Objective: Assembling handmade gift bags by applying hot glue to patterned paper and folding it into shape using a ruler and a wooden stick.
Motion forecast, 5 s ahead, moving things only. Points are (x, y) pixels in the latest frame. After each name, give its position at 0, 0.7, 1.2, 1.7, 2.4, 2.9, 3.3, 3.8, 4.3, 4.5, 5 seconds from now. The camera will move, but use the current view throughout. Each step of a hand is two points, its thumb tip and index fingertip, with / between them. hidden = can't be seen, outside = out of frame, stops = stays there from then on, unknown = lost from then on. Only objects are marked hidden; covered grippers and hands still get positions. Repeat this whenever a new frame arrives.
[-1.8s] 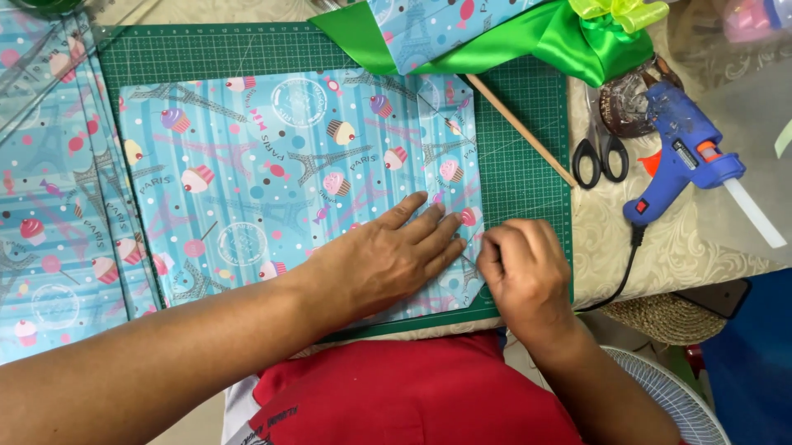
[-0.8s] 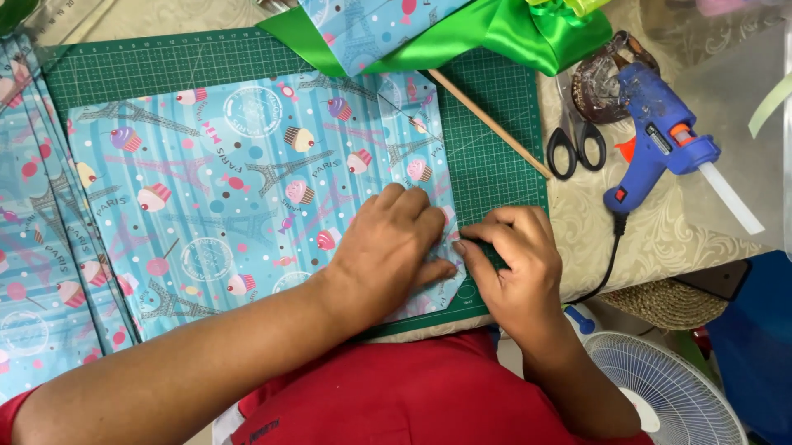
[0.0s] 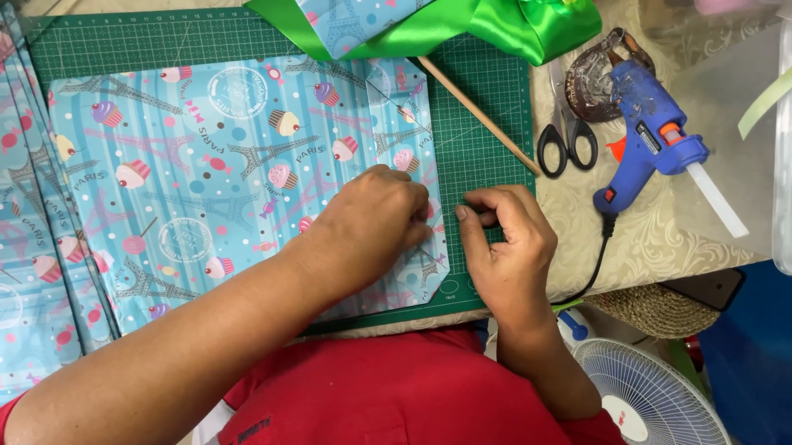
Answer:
blue patterned paper gift bag: (251, 192) (251, 192) (261, 220) outside outside (211, 431) (305, 238) (200, 235) (267, 226) (266, 203) (247, 196)
left hand: (421, 224)/(415, 219) (283, 230)/(274, 155) (98, 255)/(64, 175) unknown
right hand: (465, 201)/(467, 202) (431, 244)/(454, 250) (402, 257)/(412, 205) (410, 257)/(407, 213) outside outside/(197, 391) (99, 212)/(7, 123) (275, 119)/(230, 48) (564, 353)/(523, 266) (376, 372)/(393, 365) (335, 391)/(306, 376)

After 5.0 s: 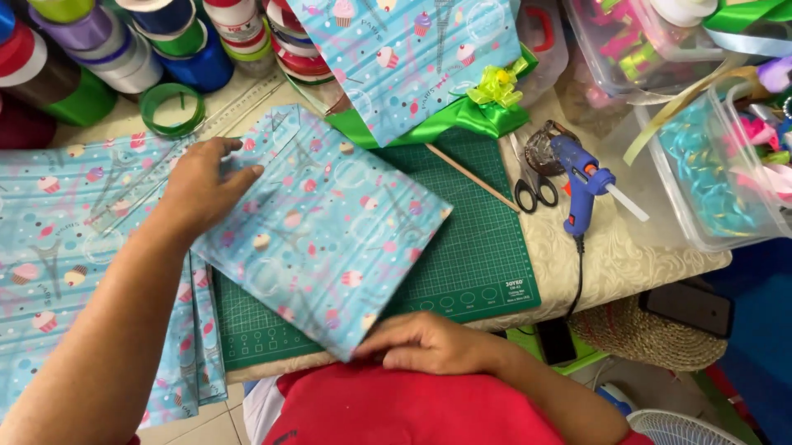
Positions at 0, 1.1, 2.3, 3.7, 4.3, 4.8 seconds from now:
blue patterned paper gift bag: (322, 229) (300, 239) (284, 263) (262, 258) stops
clear plastic ruler: (204, 142) (204, 142) (204, 142) (204, 142) (174, 141) (203, 197)
left hand: (263, 170)/(243, 150) (312, 200)/(264, 158) (285, 176)/(250, 141) (289, 406)/(253, 347) (167, 194)/(155, 181) (271, 268)/(260, 264)
right hand: (387, 359)/(363, 356) (330, 201)/(322, 159) (325, 192)/(297, 172) (288, 172)/(277, 137) (289, 176)/(279, 139) (276, 135)/(261, 100)

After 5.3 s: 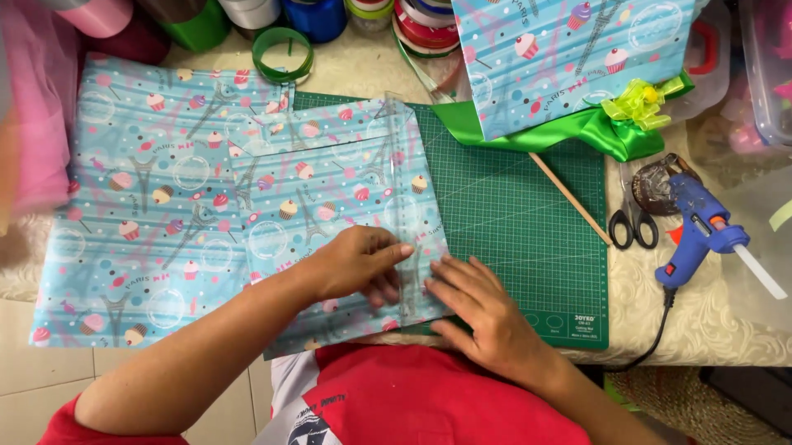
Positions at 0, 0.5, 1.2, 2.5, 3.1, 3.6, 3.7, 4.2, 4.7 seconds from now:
left hand: (411, 248)/(395, 266) (408, 230)/(412, 133) (399, 181)/(380, 98) (401, 208)/(388, 107) (403, 216)/(387, 108) (404, 214)/(387, 108) (404, 214)/(387, 108) (403, 215)/(387, 107) (406, 221)/(387, 107)
right hand: (431, 323)/(426, 279) (413, 349)/(414, 297) (428, 329)/(417, 294) (442, 332)/(443, 316) stops

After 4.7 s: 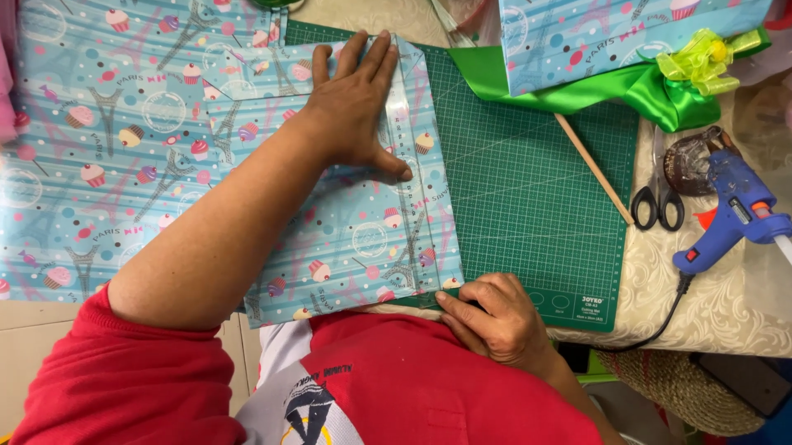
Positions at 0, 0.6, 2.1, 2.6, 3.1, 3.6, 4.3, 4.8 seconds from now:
left hand: (407, 184)/(394, 47) (414, 187)/(383, 88) (423, 213)/(399, 81) (421, 215)/(401, 85) (419, 212)/(402, 82) (422, 211)/(399, 77) (421, 211)/(394, 90) (418, 212)/(392, 91)
right hand: (442, 310)/(441, 295) (442, 308)/(443, 296) (446, 162)/(421, 145) (423, 32)/(406, 25) (425, 59)/(434, 24) (428, 258)/(448, 191) (434, 185)/(450, 138) (413, 78)/(408, 50)

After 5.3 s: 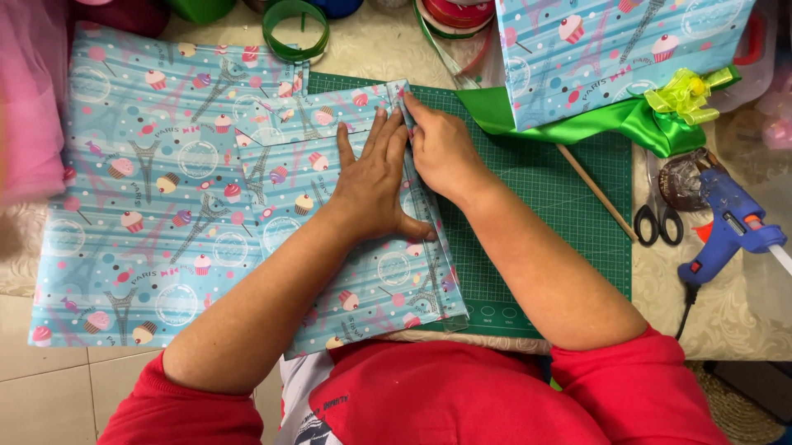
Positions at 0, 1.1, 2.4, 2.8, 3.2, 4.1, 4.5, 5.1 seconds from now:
left hand: (435, 236)/(407, 129) (428, 231)/(402, 119) (423, 243)/(409, 118) (437, 235)/(410, 128) (432, 212)/(408, 137) (430, 226)/(412, 110) stops
right hand: (420, 127)/(403, 93) (411, 141)/(404, 102) (462, 282)/(466, 244) (466, 280)/(468, 257) (456, 281)/(465, 253) (451, 328)/(475, 261) (450, 332)/(477, 263) (450, 331)/(466, 272)

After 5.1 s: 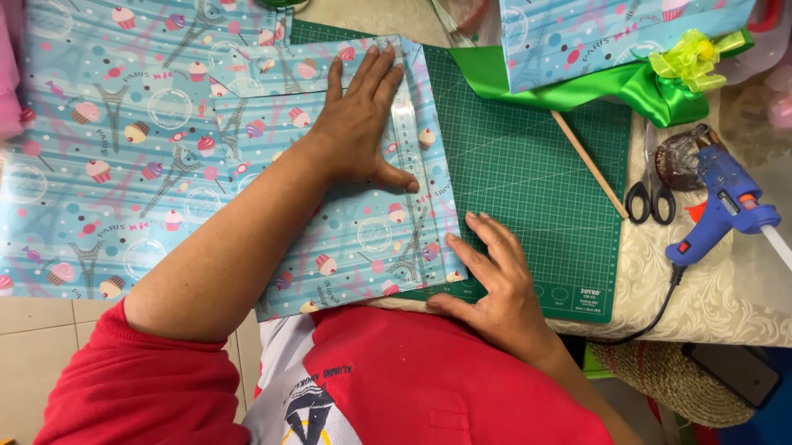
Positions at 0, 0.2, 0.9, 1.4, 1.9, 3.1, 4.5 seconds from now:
clear plastic ruler: (412, 167) (412, 166) (415, 170) (413, 175) (413, 178) (412, 187) (408, 176)
right hand: (429, 298)/(449, 238) (429, 298)/(441, 247) (477, 261)/(452, 244) (446, 138)/(446, 105) (411, 136)/(407, 97) (399, 142)/(402, 101) (419, 294)/(431, 263)

